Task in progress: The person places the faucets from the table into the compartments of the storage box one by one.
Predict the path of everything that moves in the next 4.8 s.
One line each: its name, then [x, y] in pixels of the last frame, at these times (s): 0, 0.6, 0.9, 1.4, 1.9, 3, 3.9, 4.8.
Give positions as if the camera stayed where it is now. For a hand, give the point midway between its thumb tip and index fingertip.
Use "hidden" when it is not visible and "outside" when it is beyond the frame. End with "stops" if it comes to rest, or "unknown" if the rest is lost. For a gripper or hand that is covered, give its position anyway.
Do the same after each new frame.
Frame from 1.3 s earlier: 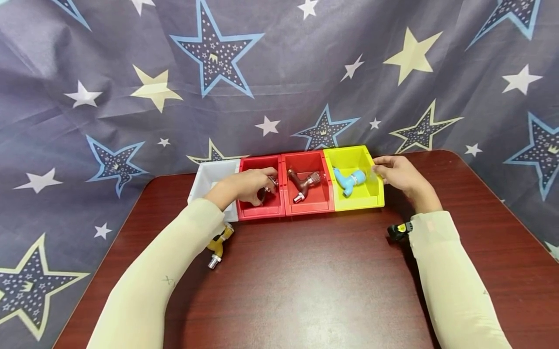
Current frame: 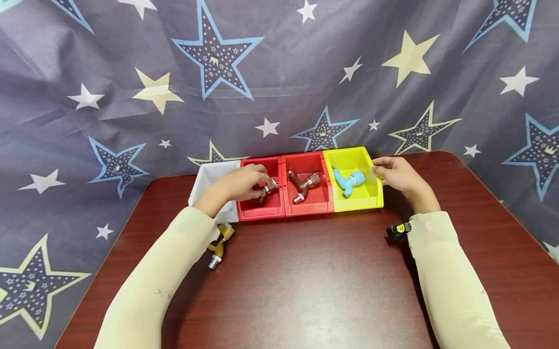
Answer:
yellow faucet: [218, 244] [218, 244] [218, 244] [218, 244] [219, 240] [218, 241] [219, 239] [213, 218]
left hand: [261, 191] [242, 196] [231, 208] [224, 231] [225, 243] [224, 249] [221, 253] [214, 231]

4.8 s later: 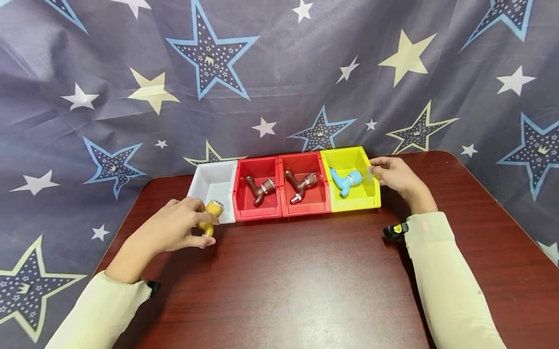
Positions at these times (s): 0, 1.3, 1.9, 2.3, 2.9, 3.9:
yellow faucet: [209, 219] [216, 188] [217, 192] [219, 194] stops
left hand: [210, 233] [216, 201] stops

